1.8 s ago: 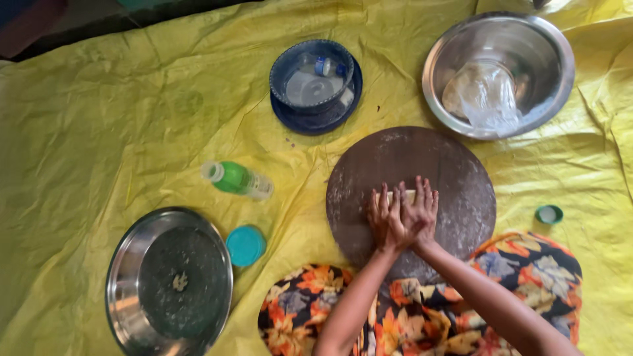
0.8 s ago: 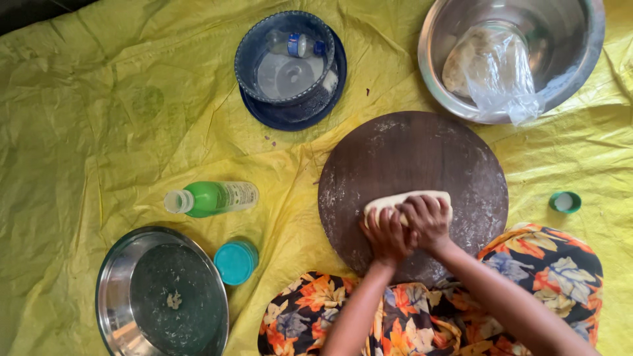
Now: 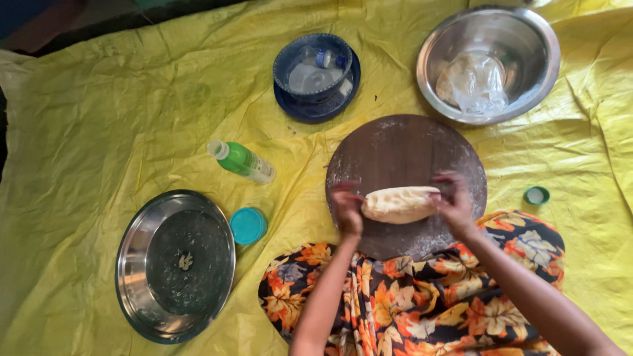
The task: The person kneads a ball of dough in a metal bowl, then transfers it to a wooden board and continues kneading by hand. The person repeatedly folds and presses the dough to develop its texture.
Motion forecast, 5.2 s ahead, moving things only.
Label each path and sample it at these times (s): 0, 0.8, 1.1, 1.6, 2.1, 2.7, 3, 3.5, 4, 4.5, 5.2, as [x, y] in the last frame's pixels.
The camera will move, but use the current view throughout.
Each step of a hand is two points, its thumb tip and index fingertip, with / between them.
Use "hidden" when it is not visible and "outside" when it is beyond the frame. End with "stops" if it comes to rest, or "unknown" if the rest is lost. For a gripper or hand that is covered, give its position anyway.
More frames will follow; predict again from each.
pale kneaded dough: [401, 204] [397, 209] [398, 199] [391, 216] [393, 206] [399, 158] [426, 107] [395, 186] [384, 179] [396, 189] [394, 186]
left hand: [351, 194]/[355, 186] [403, 173]/[385, 185] [404, 170]/[389, 178] [388, 227]/[388, 200] [400, 222]/[379, 189] [388, 173]/[385, 140] [406, 159]/[393, 147] [387, 208]/[381, 180] [371, 174]/[375, 163] [385, 205]/[392, 189] [397, 194]/[383, 176]
right hand: [432, 201]/[442, 180] [392, 178]/[397, 182] [399, 175]/[401, 173] [397, 237]/[395, 200] [392, 214]/[400, 189] [405, 183]/[417, 153] [413, 155]/[439, 135] [411, 208]/[405, 181] [389, 170]/[380, 154] [410, 206]/[398, 190] [389, 192]/[390, 173]

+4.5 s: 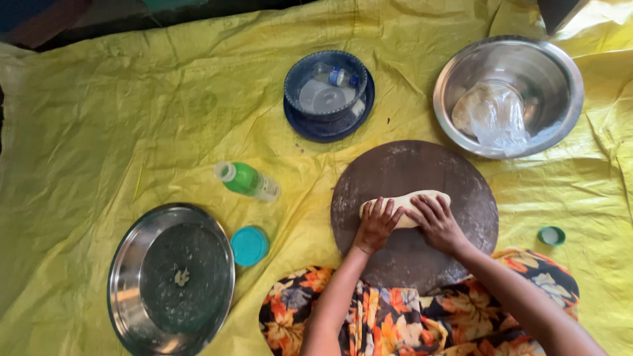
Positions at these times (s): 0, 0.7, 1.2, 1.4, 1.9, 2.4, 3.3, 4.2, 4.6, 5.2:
pale kneaded dough: [405, 209] [402, 205] [396, 193] [400, 203] [405, 223] [400, 223] [412, 212] [393, 235] [392, 238] [395, 233]
left hand: [391, 223]/[400, 209] [405, 214]/[392, 194] [396, 177]/[382, 181] [399, 207]/[388, 192] [407, 230]/[388, 214] [384, 198]/[376, 204] [404, 201]/[398, 206] [425, 242]/[388, 211] [412, 218]/[388, 221] [416, 245]/[393, 224]
right hand: [418, 228]/[407, 211] [397, 211]/[399, 191] [393, 176]/[403, 176] [395, 202]/[401, 188] [413, 242]/[411, 224] [423, 197]/[439, 195] [426, 194]/[428, 194] [394, 249]/[393, 211] [390, 231]/[395, 215] [397, 238]/[397, 216]

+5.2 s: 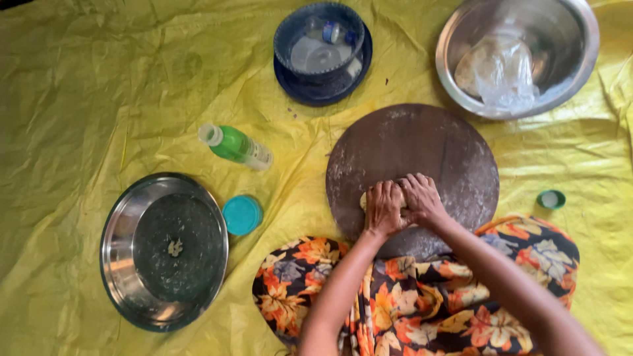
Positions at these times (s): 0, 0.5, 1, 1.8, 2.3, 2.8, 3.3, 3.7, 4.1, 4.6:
pale kneaded dough: [398, 200] [396, 200] [403, 186] [418, 134] [393, 153] [392, 151] [407, 179] [398, 174] [386, 155] [400, 175]
left hand: [419, 211]/[396, 191] [392, 200]/[385, 181] [404, 183]/[386, 167] [406, 189]/[404, 175] [387, 175]/[381, 140] [375, 151]/[377, 136] [405, 212]/[401, 186] [414, 177]/[382, 155] [408, 120]/[381, 86] [423, 162]/[392, 128]
right hand: [399, 205]/[400, 181] [398, 204]/[400, 179] [404, 182]/[411, 166] [420, 186]/[423, 164] [406, 178]/[407, 139] [392, 155]/[387, 128] [410, 211]/[413, 187] [396, 173]/[400, 145] [388, 127]/[388, 94] [403, 157]/[400, 132]

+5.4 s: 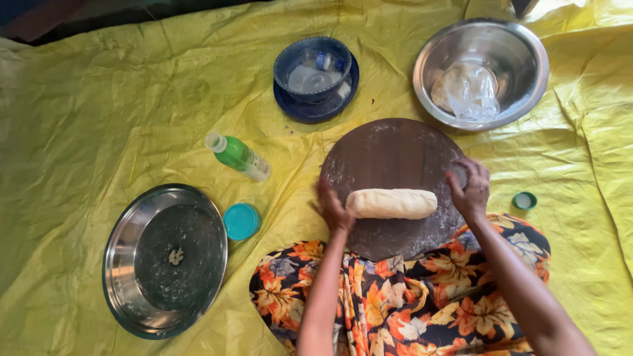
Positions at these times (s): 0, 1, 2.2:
pale kneaded dough: [392, 204] [391, 202] [387, 185]
left hand: [361, 194]/[332, 178] [385, 178]/[377, 185] [388, 207]/[364, 189]
right hand: [442, 176]/[452, 164] [384, 186]/[391, 182] [392, 232]/[395, 202]

